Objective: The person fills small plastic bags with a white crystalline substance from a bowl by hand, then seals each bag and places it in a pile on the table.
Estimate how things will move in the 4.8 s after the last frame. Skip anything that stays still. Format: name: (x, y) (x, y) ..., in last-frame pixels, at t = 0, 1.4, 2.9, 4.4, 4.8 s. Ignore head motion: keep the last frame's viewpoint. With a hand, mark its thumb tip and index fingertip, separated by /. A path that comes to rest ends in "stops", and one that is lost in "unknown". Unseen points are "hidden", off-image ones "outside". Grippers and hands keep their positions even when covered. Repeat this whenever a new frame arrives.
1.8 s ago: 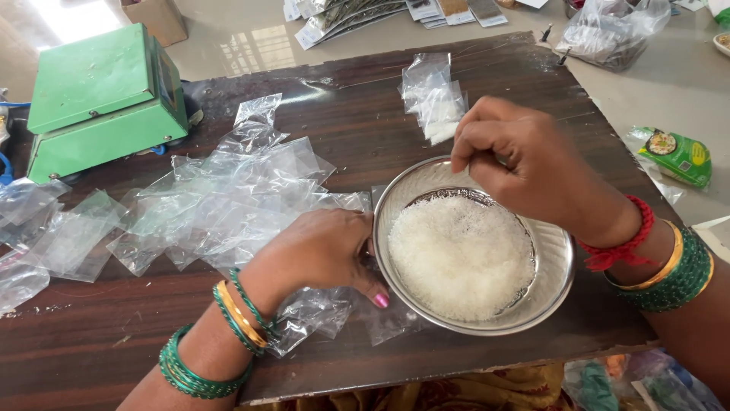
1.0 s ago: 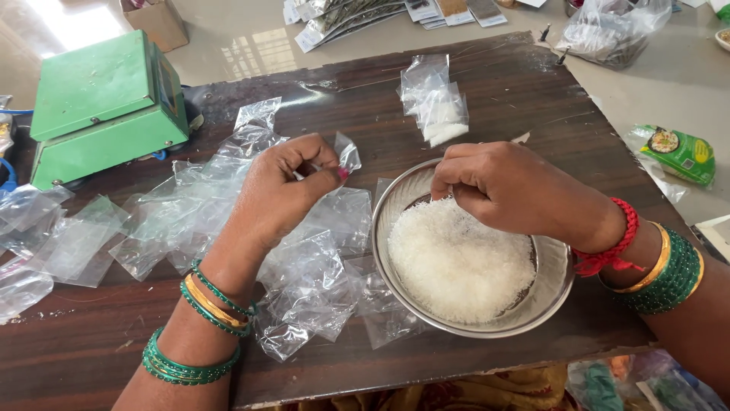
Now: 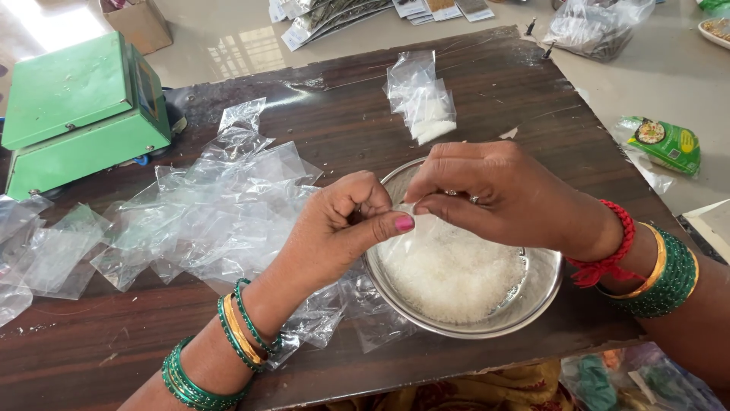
small clear plastic bag: (411, 219) (407, 227) (392, 230) (403, 229) (401, 231)
left hand: (405, 224)/(374, 227) (390, 207)/(380, 210) (408, 248)/(412, 198) (418, 256)/(413, 192) (416, 260)/(410, 199)
right hand: (421, 213)/(411, 202) (418, 248)/(409, 213) (430, 251)/(405, 230) (441, 230)/(419, 219) (426, 222)/(405, 207)

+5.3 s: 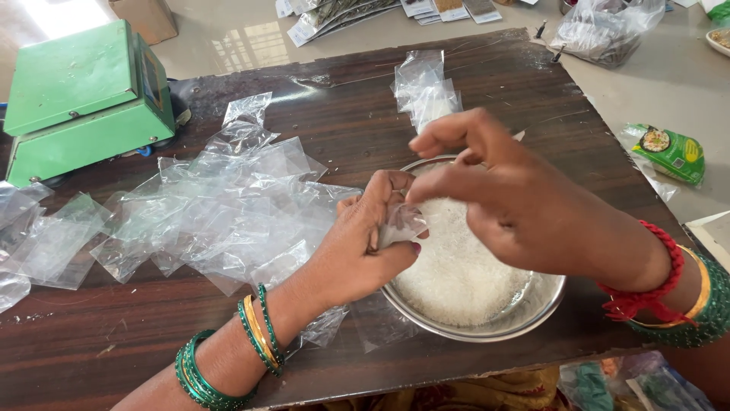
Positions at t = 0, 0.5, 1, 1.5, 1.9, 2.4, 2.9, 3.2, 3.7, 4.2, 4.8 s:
small clear plastic bag: (400, 226) (389, 230) (417, 226) (412, 186) (392, 170) (425, 201) (462, 104) (469, 137) (472, 126) (480, 145) (478, 145)
small clear plastic bag: hidden hidden hidden hidden hidden hidden hidden hidden hidden (337, 210) (327, 140)
left hand: (412, 253)/(414, 187) (393, 213)/(419, 188) (435, 241)/(423, 195) (405, 201)/(408, 208) (379, 178)/(391, 181) (410, 208)/(401, 209) (395, 188)/(372, 154) (362, 276)/(333, 236) (361, 315)/(348, 279) (329, 230)/(323, 224) (312, 159)/(300, 165)
right hand: (473, 199)/(419, 187) (436, 254)/(409, 214) (450, 218)/(444, 208) (432, 225)/(421, 155) (415, 228)/(429, 208) (422, 226)/(426, 195) (492, 104)/(485, 99) (483, 128)/(470, 130) (496, 100)/(504, 53) (495, 107)/(484, 100) (499, 141)/(483, 137)

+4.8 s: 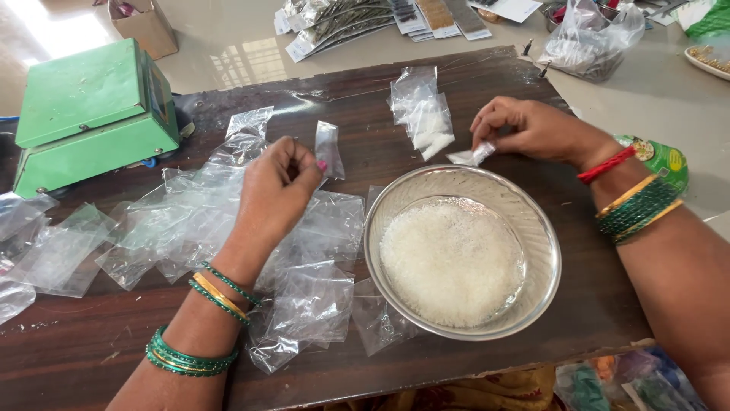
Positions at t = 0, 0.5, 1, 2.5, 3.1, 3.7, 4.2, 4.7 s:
small clear plastic bag: (471, 155) (450, 147) stops
small clear plastic bag: (328, 151) (397, 180) (405, 184) (404, 213) (409, 220) (404, 230) (402, 243) (403, 240)
left hand: (314, 169)/(302, 175) (384, 202)/(377, 207) (390, 211)/(386, 214) (412, 234)/(377, 241) (406, 218)/(403, 212) (435, 277)/(426, 180) (413, 257)/(429, 212) (415, 246)/(424, 209)
right hand: (491, 152)/(476, 148) (464, 133)/(464, 141) (485, 142)/(481, 128) (425, 220)/(415, 204) (432, 264)/(437, 243) (449, 260)/(404, 240) (473, 262)/(454, 269) (476, 287)/(446, 285)

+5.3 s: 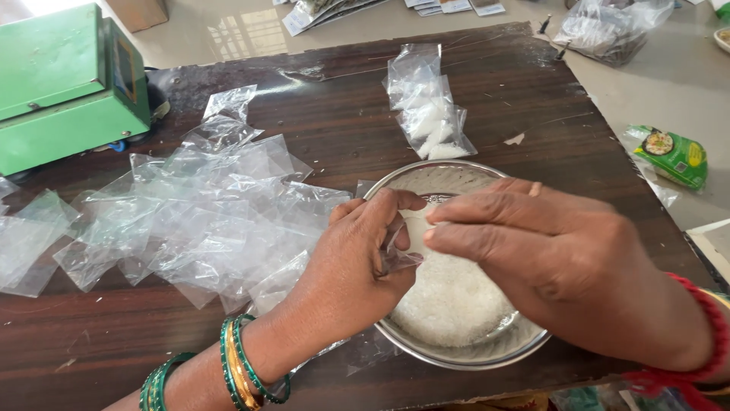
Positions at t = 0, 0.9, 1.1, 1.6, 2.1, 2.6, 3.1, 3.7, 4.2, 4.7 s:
small clear plastic bag: (396, 250) (383, 243) (398, 239) (403, 261) (416, 225) (414, 233) (480, 109) (488, 137) (434, 135) (438, 139)
left hand: (413, 267)/(420, 209) (418, 253)/(411, 216) (391, 227)/(421, 207) (366, 227)/(424, 157) (414, 249)/(395, 187) (415, 246)/(394, 233) (417, 250)/(409, 212) (372, 225)/(362, 165) (297, 191)/(295, 172) (293, 235)/(278, 225)
right hand: (464, 248)/(437, 229) (447, 267)/(470, 247) (438, 247)/(449, 215) (433, 270)/(414, 252) (437, 250)/(442, 231) (436, 251)/(434, 227) (489, 97)/(498, 86) (485, 117)/(475, 117) (440, 130)/(452, 120) (472, 145)/(462, 84)

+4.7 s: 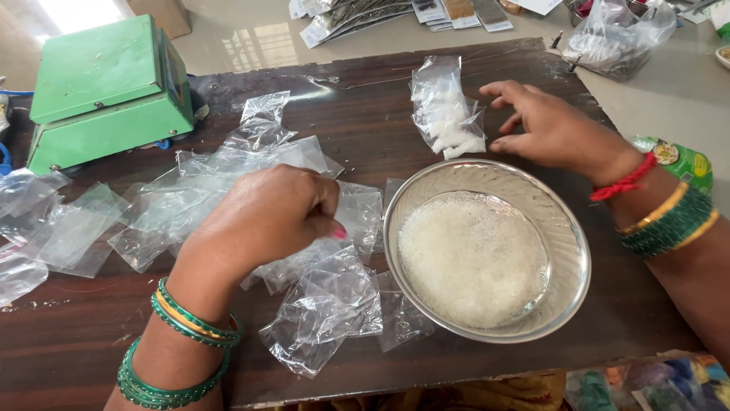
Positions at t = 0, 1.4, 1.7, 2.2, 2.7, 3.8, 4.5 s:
small clear plastic bag: hidden (345, 164) (438, 206) (442, 213) (431, 220) (432, 205) (427, 225)
left hand: (334, 223)/(320, 214) (341, 167)/(332, 158) (419, 206)/(402, 201) (422, 215)/(413, 216) (437, 235)/(407, 233) (430, 210)/(416, 221) (437, 246)/(449, 194)
right hand: (492, 148)/(483, 93) (491, 180)/(468, 173) (460, 237)/(450, 194) (455, 216)/(436, 180) (459, 243)/(435, 231) (465, 250)/(444, 220) (466, 268)/(423, 240)

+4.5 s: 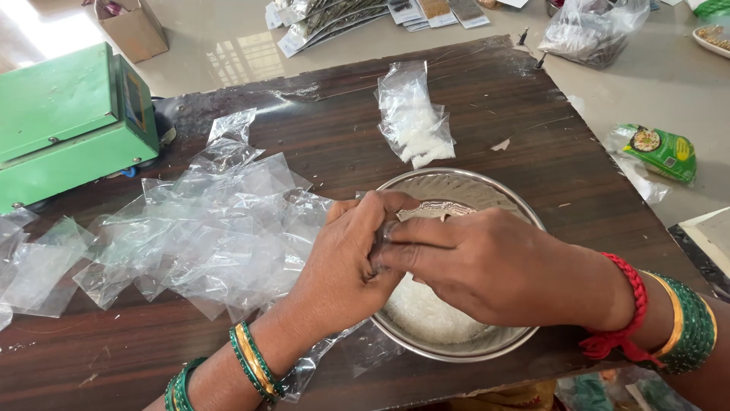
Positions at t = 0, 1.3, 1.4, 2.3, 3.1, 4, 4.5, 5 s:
small clear plastic bag: (388, 242) (395, 246) (400, 251) (399, 247) (395, 245) (397, 235) (402, 234) (402, 220)
left hand: (402, 262)/(409, 208) (412, 263)/(415, 207) (428, 280)/(425, 204) (406, 265)/(414, 208) (404, 259)/(409, 202) (409, 253)/(405, 191) (418, 255)/(407, 191) (416, 238)/(386, 211)
right hand: (429, 285)/(381, 260) (426, 266)/(421, 251) (423, 269)/(410, 254) (428, 270)/(413, 258) (456, 246)/(444, 231) (454, 243)/(436, 228) (431, 242)/(407, 220) (458, 238)/(444, 218)

